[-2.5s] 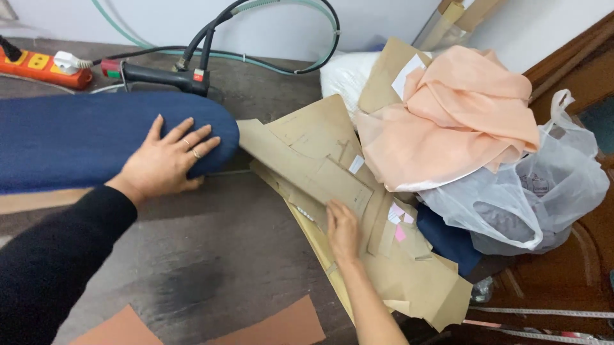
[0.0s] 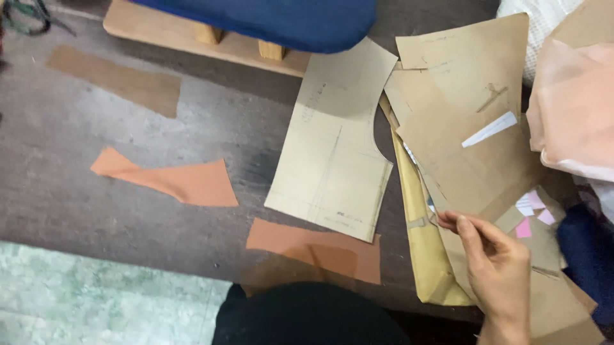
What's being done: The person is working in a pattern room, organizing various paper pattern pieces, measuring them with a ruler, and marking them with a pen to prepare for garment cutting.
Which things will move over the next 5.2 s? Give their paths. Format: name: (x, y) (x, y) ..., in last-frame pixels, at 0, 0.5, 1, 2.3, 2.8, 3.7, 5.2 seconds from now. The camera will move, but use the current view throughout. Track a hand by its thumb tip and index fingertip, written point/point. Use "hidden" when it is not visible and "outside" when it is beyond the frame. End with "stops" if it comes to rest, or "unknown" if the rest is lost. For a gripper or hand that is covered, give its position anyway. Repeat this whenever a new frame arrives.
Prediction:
sheer brown mesh piece: (297, 273) (297, 273) (297, 273) (302, 235) (301, 221) stops
right hand: (461, 219)/(448, 217) (457, 218)/(444, 216) (393, 237)/(386, 237) (355, 234)/(361, 237) (355, 202)/(354, 207) stops

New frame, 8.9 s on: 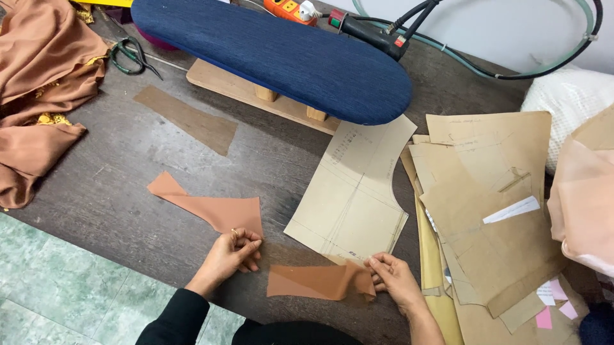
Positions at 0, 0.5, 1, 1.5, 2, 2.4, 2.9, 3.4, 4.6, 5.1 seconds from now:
sheer brown mesh piece: (315, 269) (315, 270) (318, 270) (288, 261) (95, 196) (57, 167) (18, 150) (190, 202) (217, 183) (217, 183)
tan garment with gold lace: (42, 98) (42, 98) (42, 98) (42, 98) (42, 98) (42, 98) (42, 98) (42, 98) (28, 99) outside
left hand: (259, 241)/(259, 243) (259, 241)/(258, 244) (258, 242)/(258, 245) (217, 232)/(216, 236) (53, 162)/(37, 173) (7, 124)/outside (13, 122)/(9, 130) (160, 142)/(158, 154) outside outside
right hand: (369, 260)/(366, 266) (369, 259)/(365, 265) (379, 265)/(374, 270) (387, 242)/(388, 240) (151, 185)/(150, 191) (115, 157)/(124, 159) (4, 156)/(17, 144) (231, 220)/(239, 216) (69, 108)/(72, 115) outside/(9, 70)

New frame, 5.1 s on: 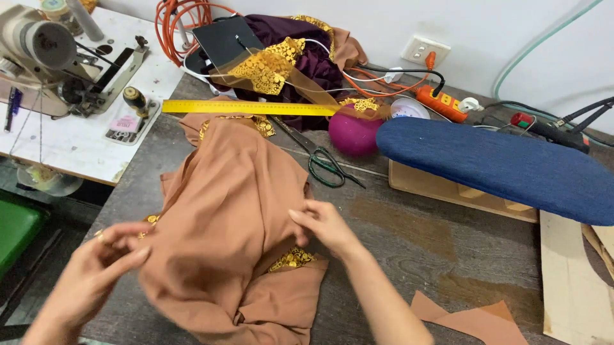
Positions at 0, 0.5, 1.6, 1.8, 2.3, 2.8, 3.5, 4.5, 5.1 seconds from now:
tan garment with gold lace: (235, 225) (237, 245) (241, 243) stops
left hand: (147, 253)/(155, 232) (160, 268)/(151, 278) (214, 259)/(214, 265) (211, 260)/(215, 262) (219, 249)/(229, 227) (251, 241)/(262, 234) (223, 244)/(227, 237) (256, 270)/(255, 261) (254, 268)/(254, 263)
right hand: (289, 214)/(294, 222) (340, 264)/(344, 278) (317, 237)/(315, 237) (281, 257)/(278, 248) (282, 247)/(280, 249) (287, 260)/(284, 248) (314, 254)/(307, 254) (317, 256)/(310, 258) (317, 259)/(309, 259)

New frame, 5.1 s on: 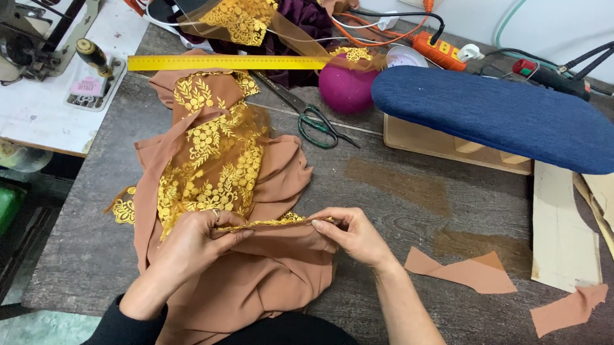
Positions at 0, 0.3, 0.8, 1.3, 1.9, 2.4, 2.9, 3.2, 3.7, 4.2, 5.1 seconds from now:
pale beige bodice pattern piece: (562, 226) (562, 226) (562, 226) (562, 226) (562, 226) (562, 226) (562, 226) (562, 226) (562, 226) (562, 226) (580, 220)
tan garment with gold lace: (233, 216) (233, 216) (227, 201) (239, 208) (239, 208) hidden hidden hidden hidden hidden hidden
brown pattern piece with white dart: (602, 197) (602, 197) (602, 197) (602, 197) (602, 197) (602, 197) (602, 197) (602, 197) outside outside outside
left hand: (247, 236)/(247, 231) (248, 234)/(247, 231) (221, 213)/(212, 215) unknown
right hand: (313, 224)/(305, 224) (315, 222)/(306, 224) (332, 219)/(323, 218) (385, 259)/(375, 260) (541, 310)/(523, 309) (594, 327)/(575, 326) outside outside outside outside outside

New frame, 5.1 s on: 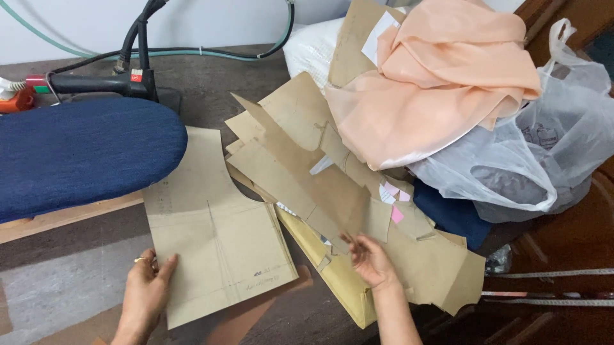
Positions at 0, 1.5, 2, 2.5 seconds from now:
pale beige bodice pattern piece: (211, 230) (180, 198) (176, 188) hidden
brown pattern piece with white dart: (309, 177) (238, 276) (210, 274) hidden
brown pattern piece with V-shaped tape: (273, 172) (273, 172) (312, 181) (311, 183)
left hand: (173, 255)/(174, 251) (215, 312)/(210, 307) (192, 318)/(179, 316) unknown

